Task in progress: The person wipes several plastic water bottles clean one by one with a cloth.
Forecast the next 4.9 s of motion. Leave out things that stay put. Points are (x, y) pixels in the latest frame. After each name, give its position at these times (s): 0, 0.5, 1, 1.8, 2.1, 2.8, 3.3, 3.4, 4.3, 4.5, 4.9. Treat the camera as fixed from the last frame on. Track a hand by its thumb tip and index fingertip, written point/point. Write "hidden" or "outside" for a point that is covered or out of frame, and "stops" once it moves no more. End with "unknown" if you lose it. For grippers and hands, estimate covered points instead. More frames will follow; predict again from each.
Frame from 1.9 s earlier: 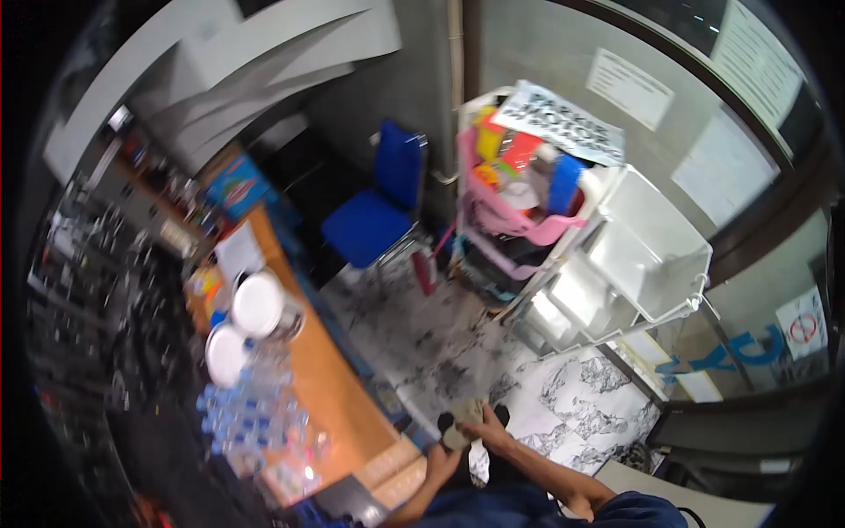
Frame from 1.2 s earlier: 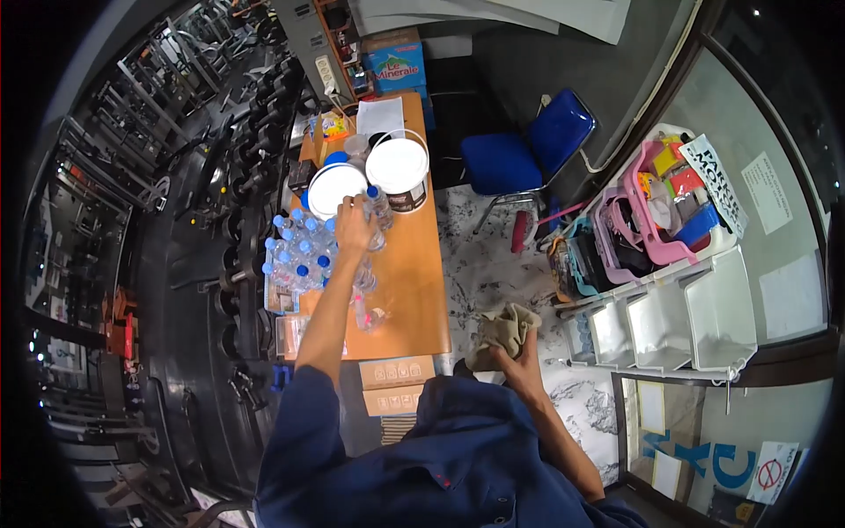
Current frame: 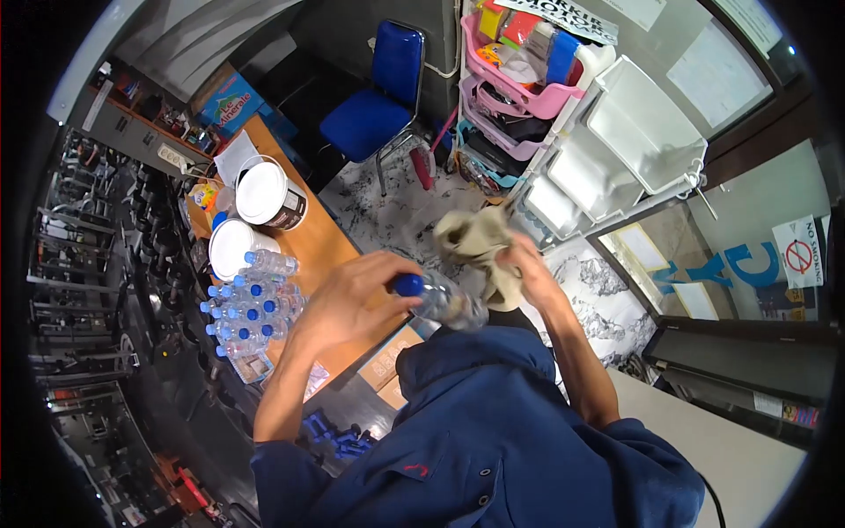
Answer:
beige cloth: (478, 248) (481, 270) (545, 256) (566, 240) (546, 263) (547, 306) (463, 278) (527, 268) (517, 308) (491, 319) (515, 321)
clear water bottle with dark blue cap: (442, 301) (462, 301) (479, 292) (518, 298) (496, 295) (492, 298) (492, 310) (493, 293) (496, 272) (460, 285) (481, 335)
left hand: (419, 301)/(414, 271) (424, 265)/(414, 237) (483, 370)/(489, 317) (521, 346)/(503, 318) (507, 335)/(477, 303) (490, 375)/(502, 324) (479, 348)/(504, 342) (499, 351)/(489, 318) (471, 295)/(466, 271) (491, 289)/(485, 270) (494, 338)/(491, 313)
right hand: (501, 249)/(490, 236) (450, 292)/(461, 246) (542, 273)/(537, 235) (548, 244)/(553, 225) (516, 285)/(537, 253) (525, 332)/(526, 302) (507, 281)/(485, 275) (507, 272)/(506, 251) (488, 323)/(501, 280) (476, 350)/(495, 288) (501, 314)/(493, 301)

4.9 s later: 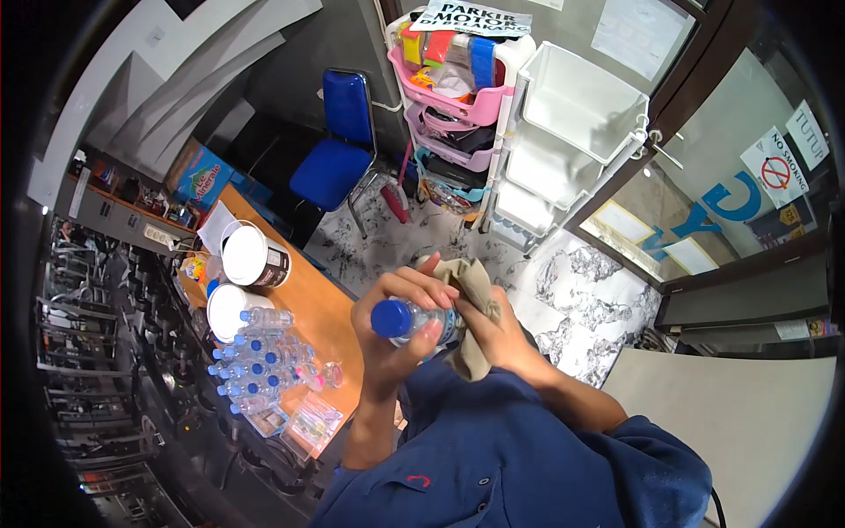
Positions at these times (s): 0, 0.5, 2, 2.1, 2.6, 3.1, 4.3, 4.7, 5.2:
beige cloth: (471, 310) (459, 304) (487, 306) (484, 288) (501, 315) (503, 252) (505, 229) stops
clear water bottle with dark blue cap: (422, 322) (392, 336) (460, 301) (474, 305) (495, 286) (506, 236) (497, 217) stops
left hand: (436, 323)/(427, 301) (335, 349)/(345, 317) (480, 290)/(473, 282) (491, 293)/(481, 286) (500, 300)/(474, 272) (468, 344)/(457, 335) (466, 329)/(458, 321) stops
right hand: (454, 306)/(447, 297) (470, 298)/(444, 303) (464, 326)/(478, 298) (470, 320)/(483, 299) (488, 303)/(501, 291) (501, 244)/(511, 236) (497, 227)/(510, 228) (495, 218)/(505, 217) (498, 219)/(508, 216)

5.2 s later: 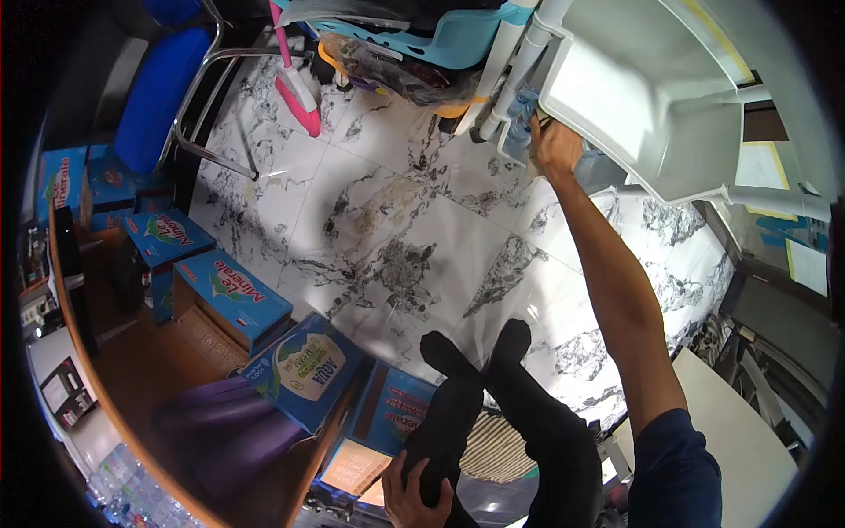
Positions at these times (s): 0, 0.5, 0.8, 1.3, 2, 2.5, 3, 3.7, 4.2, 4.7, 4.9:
beige cloth: (537, 143) (560, 240) (491, 527) hidden hidden hidden hidden hidden hidden hidden hidden
left hand: (447, 483)/(427, 463) (449, 499)/(429, 482) outside unknown
right hand: (528, 119)/(551, 112) (543, 223)/(576, 198) (501, 508)/(479, 489) unknown

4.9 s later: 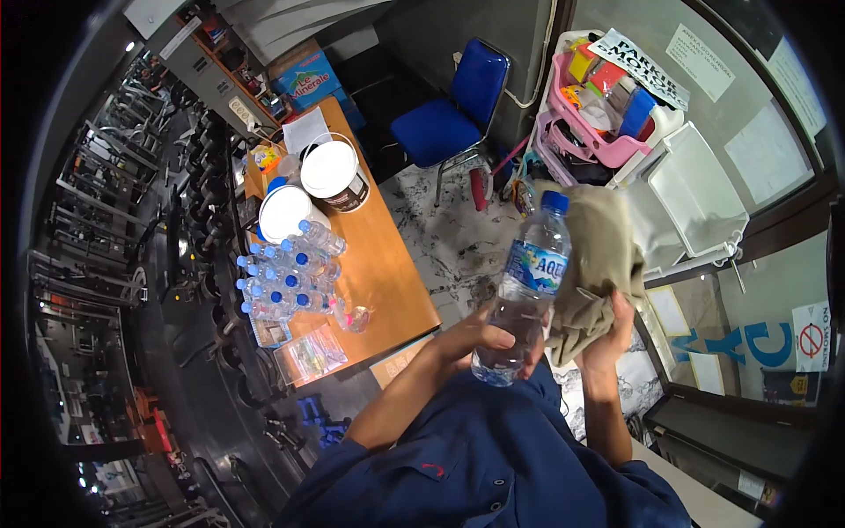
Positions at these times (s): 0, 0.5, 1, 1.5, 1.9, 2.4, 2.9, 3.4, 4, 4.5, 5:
beige cloth: (597, 264) (532, 282) (512, 295) (557, 306) (527, 338) (483, 417) (514, 360) (550, 323) (562, 318) (573, 295) (566, 281)
clear water bottle with dark blue cap: (526, 290) (548, 295) (558, 314) (533, 300) (497, 314) (486, 368) (495, 312) (509, 307) (568, 336) (567, 296) (575, 267)
left hand: (508, 342)/(546, 326) (541, 349)/(524, 307) (512, 363)/(546, 385) (500, 287)/(493, 261) (535, 310)/(537, 310) (446, 271)/(466, 309) (536, 313)/(525, 316) (538, 302)/(533, 307) (585, 338)/(581, 319) (508, 356)/(493, 333) (492, 342)/(488, 330)
right hand: (618, 300)/(578, 273) (562, 277)/(562, 262) (585, 315)/(551, 287) (513, 323)/(531, 277) (491, 366)/(508, 317) (531, 370)/(484, 354) (534, 308)/(506, 306) (530, 322)/(534, 323) (551, 335)/(549, 333) (557, 298)/(570, 295) (566, 268)/(575, 269)

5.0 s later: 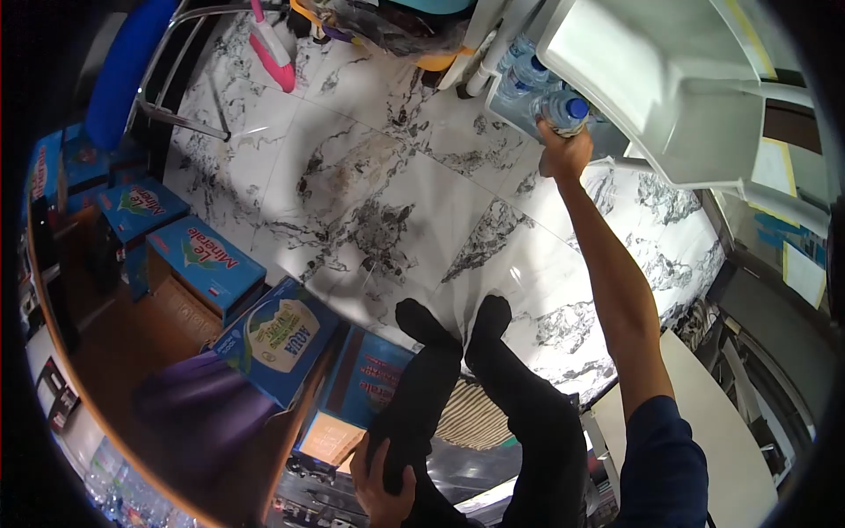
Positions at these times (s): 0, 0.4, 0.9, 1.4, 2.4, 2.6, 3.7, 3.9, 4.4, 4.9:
beige cloth: (549, 156) (544, 129) (568, 160) (575, 506) hidden hidden hidden hidden hidden hidden
clear water bottle with dark blue cap: (562, 112) (555, 96) (557, 104) hidden hidden hidden hidden hidden hidden hidden
left hand: (410, 469)/(388, 444) (412, 460)/(388, 433) (416, 478)/(393, 452) outside unknown
right hand: (538, 122)/(562, 115) (527, 107)/(554, 107) (560, 153)/(574, 150) (557, 526)/(567, 484) unknown

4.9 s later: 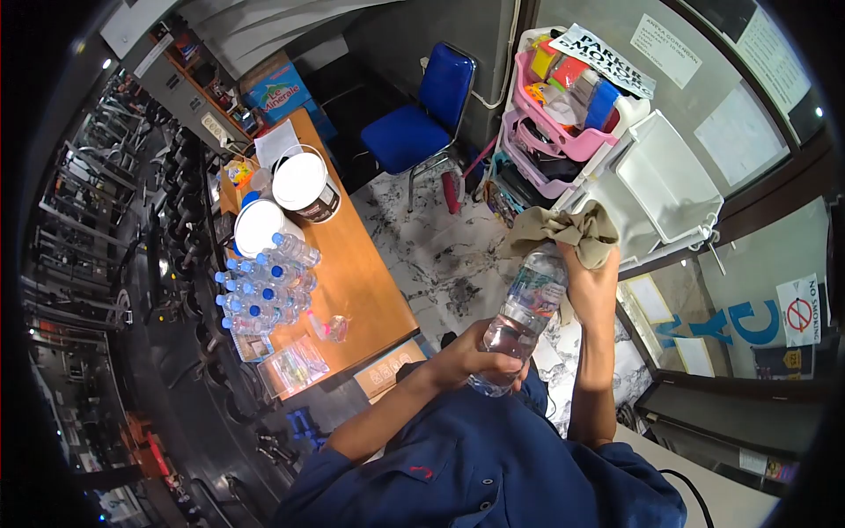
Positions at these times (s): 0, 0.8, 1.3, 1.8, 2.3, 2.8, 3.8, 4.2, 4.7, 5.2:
beige cloth: (570, 231) (529, 272) (560, 256) (541, 303) (526, 278) (545, 309) (500, 359) (515, 310) (513, 302) (537, 304)
clear water bottle with dark blue cap: (522, 317) (513, 328) (511, 266) (510, 292) (503, 282) (505, 309) (489, 300) (499, 269) (506, 321) (521, 310)
left hand: (516, 367)/(532, 344) (485, 332)/(538, 342) (510, 321)/(490, 282) (504, 331)/(519, 320) (482, 280)/(482, 269) (492, 325)/(504, 309) (420, 180)/(452, 209) (497, 228)/(498, 233) (561, 386)/(551, 365) (548, 314)/(538, 300)
right hand: (558, 240)/(563, 224) (582, 269)/(519, 247) (558, 252)/(533, 238) (579, 253)/(517, 248) (491, 298)/(514, 257) (500, 370)/(528, 266) (522, 339)/(469, 322) (531, 273)/(499, 277) (508, 298)/(490, 308) (509, 326)/(528, 304)

